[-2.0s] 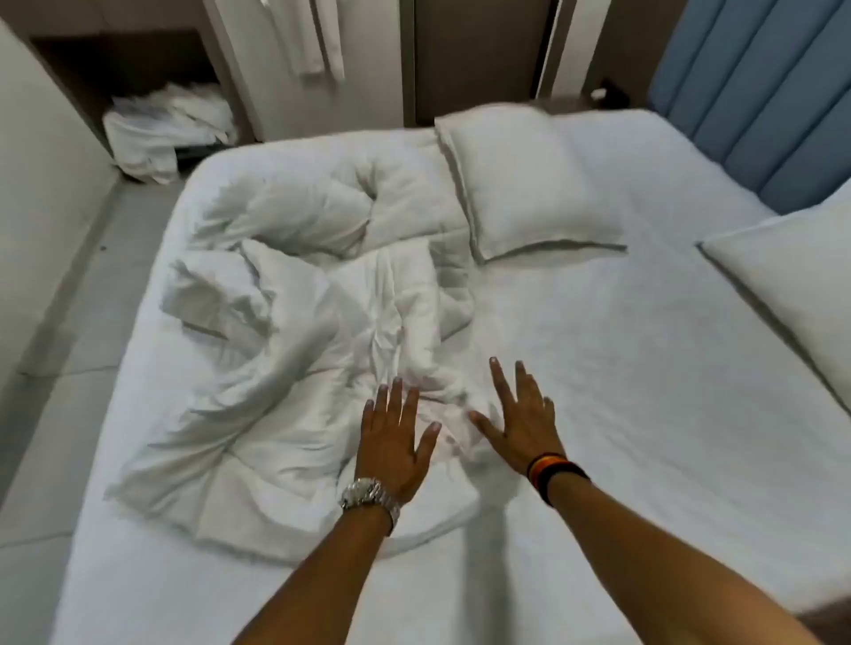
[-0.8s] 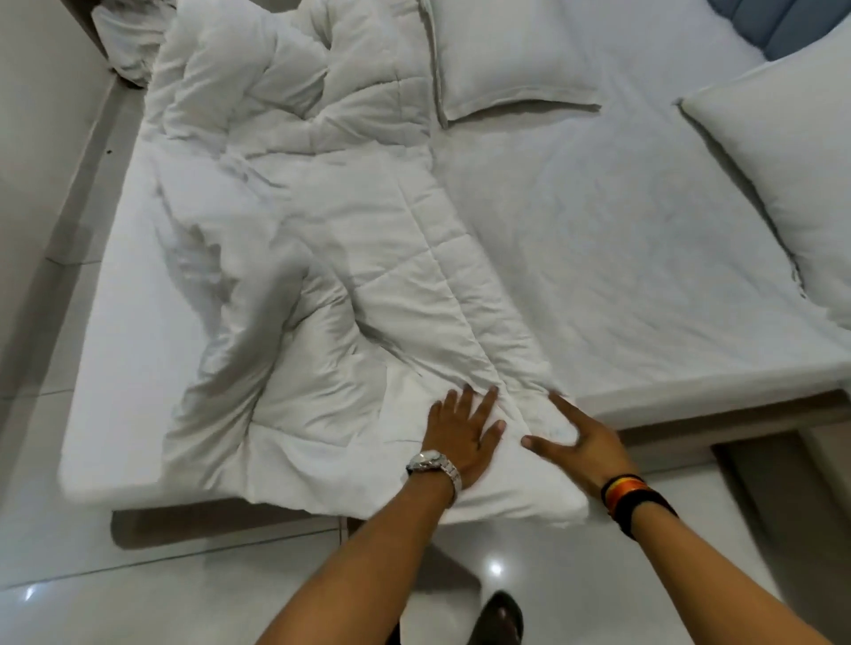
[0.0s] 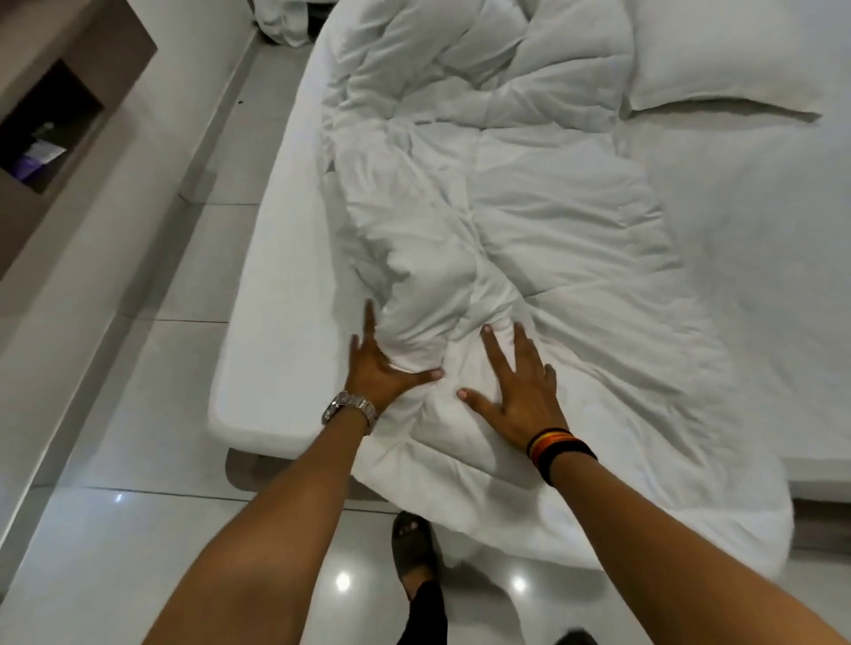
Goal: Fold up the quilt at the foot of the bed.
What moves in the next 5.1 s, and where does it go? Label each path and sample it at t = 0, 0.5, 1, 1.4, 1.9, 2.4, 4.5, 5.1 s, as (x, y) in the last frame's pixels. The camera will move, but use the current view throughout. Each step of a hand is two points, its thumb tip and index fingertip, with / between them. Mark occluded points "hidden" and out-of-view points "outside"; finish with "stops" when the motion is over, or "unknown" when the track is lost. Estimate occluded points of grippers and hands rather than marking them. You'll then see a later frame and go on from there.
white quilt: (499, 253) (440, 273) (437, 236) (439, 228) (444, 199) (386, 184) outside outside
left hand: (444, 374)/(372, 306) (273, 459)/(217, 450) (286, 325)/(243, 326) (316, 264)/(285, 265) (272, 259)/(237, 262) (330, 166)/(297, 169) outside/(403, 11) outside
right hand: (462, 387)/(491, 327) (386, 447)/(403, 385) (402, 349)/(425, 307) (364, 310)/(391, 279) (340, 288)/(367, 258) (320, 228)/(357, 213) outside outside

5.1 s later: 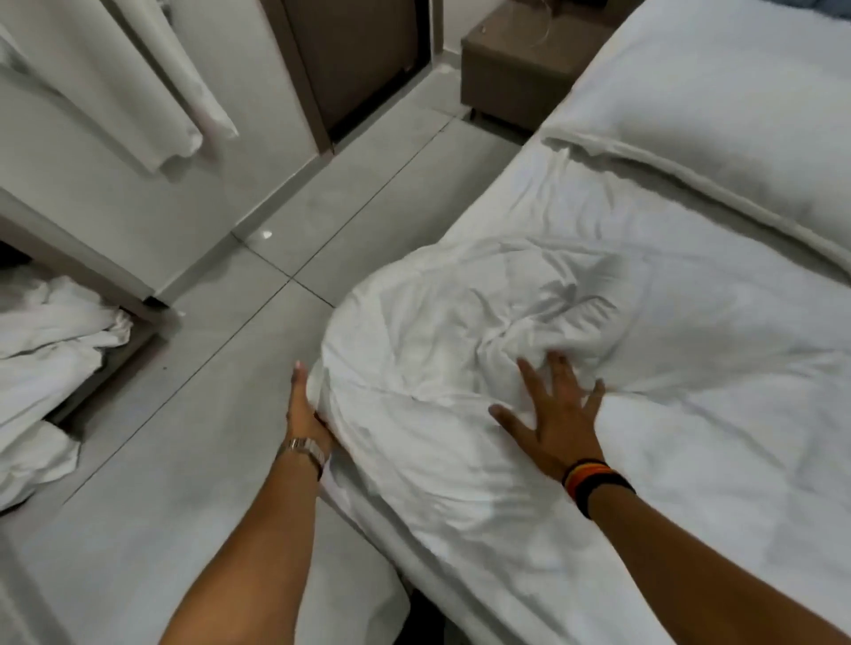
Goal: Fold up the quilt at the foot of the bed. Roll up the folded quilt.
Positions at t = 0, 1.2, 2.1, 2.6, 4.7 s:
white quilt: (598, 412) (519, 372) (557, 325) (531, 339) (458, 325)
left hand: (314, 361)/(335, 384) (347, 278)/(303, 241) (478, 204)/(499, 164) (401, 344)/(448, 342) (449, 228)/(451, 250)
right hand: (498, 406)/(526, 356) (404, 339)/(451, 324) (421, 262)/(461, 274) (358, 401)/(342, 479) (292, 381)/(314, 407)

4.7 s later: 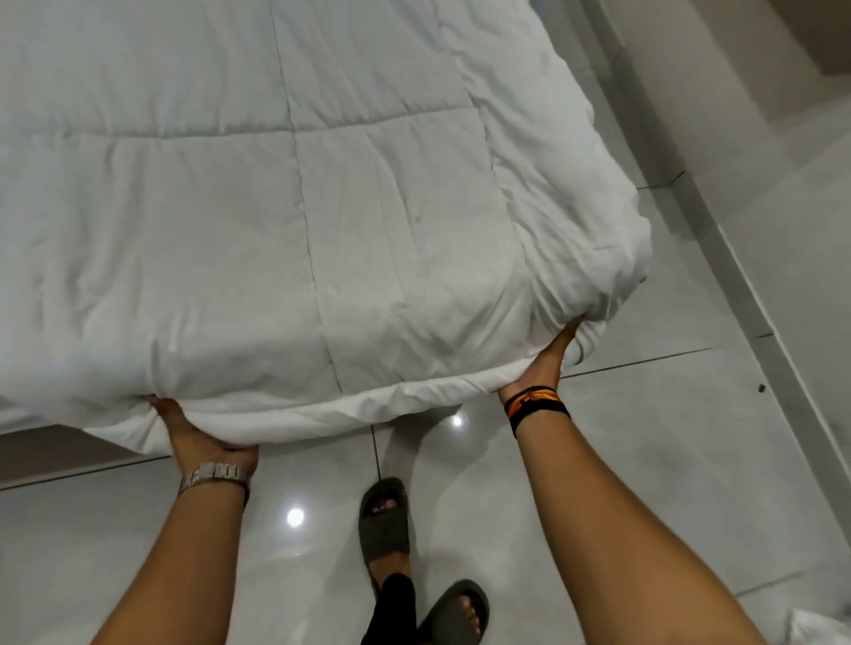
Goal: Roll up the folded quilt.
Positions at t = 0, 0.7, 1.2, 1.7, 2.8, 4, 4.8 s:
white quilt: (332, 213) outside outside outside outside outside outside
left hand: (161, 381)/(200, 378) outside outside (163, 53)/(35, 93) outside (74, 56)/outside unknown
right hand: (578, 310)/(541, 338) (676, 13)/(699, 149) outside (423, 19)/outside (571, 21)/(712, 20) outside outside

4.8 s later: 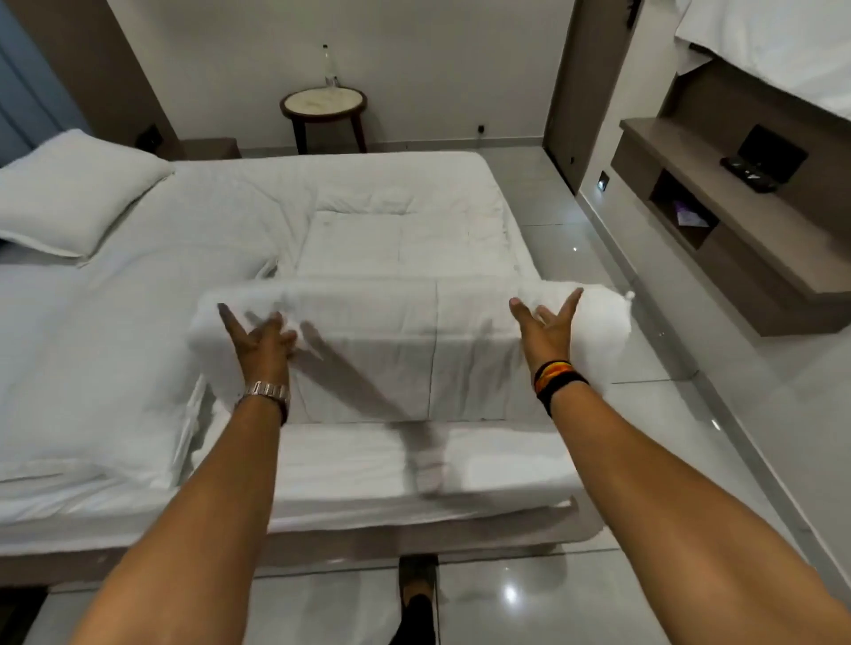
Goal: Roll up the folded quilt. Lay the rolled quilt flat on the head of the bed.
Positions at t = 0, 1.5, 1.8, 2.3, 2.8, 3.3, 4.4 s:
white quilt: (419, 332) (412, 413) (408, 338) (401, 287) (397, 287) (400, 296) (412, 286)
left hand: (284, 326)/(225, 319) (316, 431)/(300, 456) (312, 314)/(247, 298) (366, 279)/(348, 264) (371, 267)/(352, 252) (361, 269)/(338, 257) (381, 276)/(339, 307)
right hand: (503, 310)/(573, 296) (513, 400)/(567, 376) (534, 295)/(569, 272) (448, 271)/(463, 253) (426, 255)/(443, 239) (416, 260)/(432, 246) (385, 227)/(388, 236)

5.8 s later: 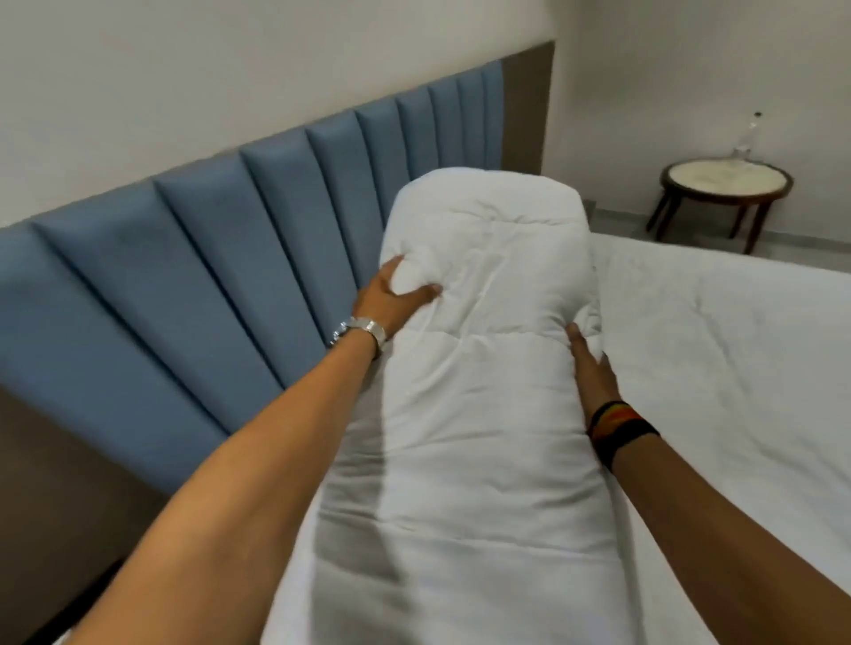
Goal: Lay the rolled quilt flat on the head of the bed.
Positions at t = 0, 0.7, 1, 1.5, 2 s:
white quilt: (472, 399) (363, 365) (365, 373) stops
white pillow: (473, 440) (473, 440) (473, 440) (595, 572) (570, 524)
left hand: (446, 285)/(406, 255) (349, 360)/(355, 344) (362, 362)/(363, 343) (506, 443)/(500, 420) (531, 357)/(524, 344)
right hand: (574, 326)/(579, 336) (392, 342)/(420, 332) (395, 356)/(418, 340) (607, 486)/(669, 492) (632, 429)/(677, 432)

